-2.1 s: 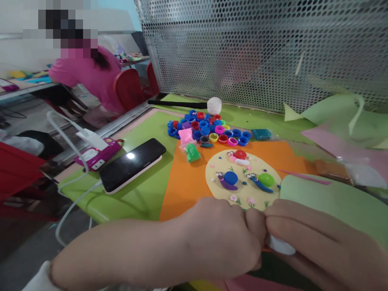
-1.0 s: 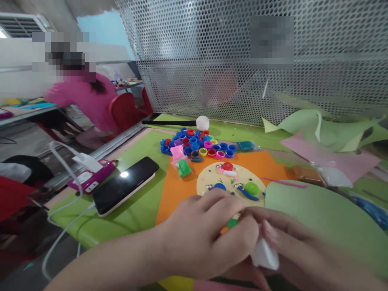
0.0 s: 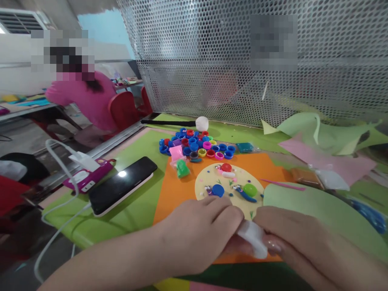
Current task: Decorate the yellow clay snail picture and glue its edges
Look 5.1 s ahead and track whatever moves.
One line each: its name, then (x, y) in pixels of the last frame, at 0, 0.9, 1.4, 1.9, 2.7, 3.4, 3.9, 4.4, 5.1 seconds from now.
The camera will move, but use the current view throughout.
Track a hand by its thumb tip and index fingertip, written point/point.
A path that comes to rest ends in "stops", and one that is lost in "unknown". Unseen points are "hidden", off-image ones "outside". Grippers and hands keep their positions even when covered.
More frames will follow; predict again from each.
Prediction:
small plastic packet of white clay: (253, 238) (245, 252) (246, 260) (241, 244) (236, 236) (242, 257) (241, 262) (252, 280) (245, 275)
left hand: (257, 246)/(233, 227) (235, 231)/(232, 227) (233, 236)/(228, 243) (274, 270)/(233, 236) (254, 243)/(227, 225) (252, 250)/(229, 245) (239, 241)/(229, 246) (255, 269)/(242, 257) (242, 248)/(232, 248)

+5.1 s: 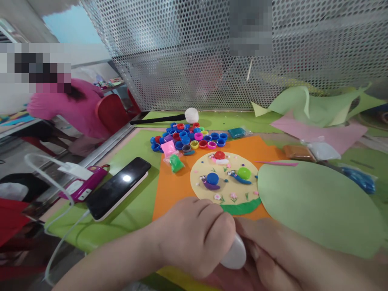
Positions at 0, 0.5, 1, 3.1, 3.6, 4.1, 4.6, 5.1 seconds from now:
small plastic packet of white clay: (235, 253) (232, 261) (228, 236) (268, 225) (252, 213) (245, 211) (239, 209) (235, 206)
left hand: (227, 230)/(223, 230) (244, 269)/(232, 239) (238, 236)/(221, 215) unknown
right hand: (243, 252)/(254, 261) (246, 254)/outside (240, 233)/(236, 255) (282, 227)/(306, 252) (268, 219)/(284, 235) (253, 209)/(253, 217) (249, 207)/(243, 213) (244, 212)/(250, 224)

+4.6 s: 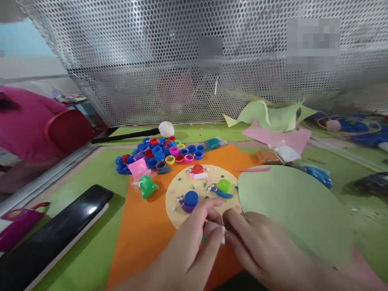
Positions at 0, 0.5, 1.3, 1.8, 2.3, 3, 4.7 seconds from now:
small plastic packet of white clay: (222, 236) (218, 233) (215, 244) (224, 260) (217, 268) (219, 258) (222, 255)
left hand: (222, 227)/(225, 204) (236, 250)/(226, 218) (214, 245)/(214, 241) (202, 240)/(212, 258) (228, 280)/(213, 261) (235, 272)/(222, 247) (221, 238)/(223, 263)
right hand: (234, 230)/(229, 239) (228, 240)/(238, 253) (229, 240)/(223, 252) (238, 263)/(234, 276) (242, 260)/(243, 281) (238, 254)/(236, 273) (243, 253)/(239, 258)

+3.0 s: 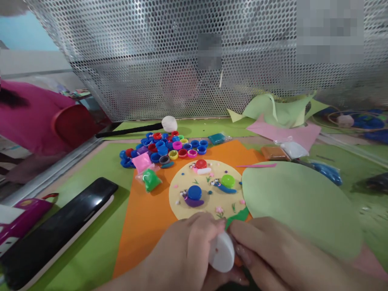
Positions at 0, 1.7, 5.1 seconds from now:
small plastic packet of white clay: (222, 252) (226, 249) (234, 277)
left hand: (238, 266)/(226, 242) (226, 232)/(226, 257) (252, 279)/(227, 258)
right hand: (242, 248)/(240, 267) (247, 248)/(244, 253) (237, 253)/(230, 287)

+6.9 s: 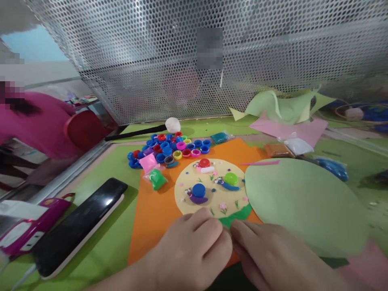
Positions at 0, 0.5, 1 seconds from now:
small plastic packet of white clay: hidden (220, 233) (227, 245)
left hand: (220, 234)/(215, 252) (220, 252)/(225, 252) (247, 265)/(235, 236)
right hand: (246, 246)/(239, 255) (237, 249)/(241, 263) (235, 252)/(213, 225)

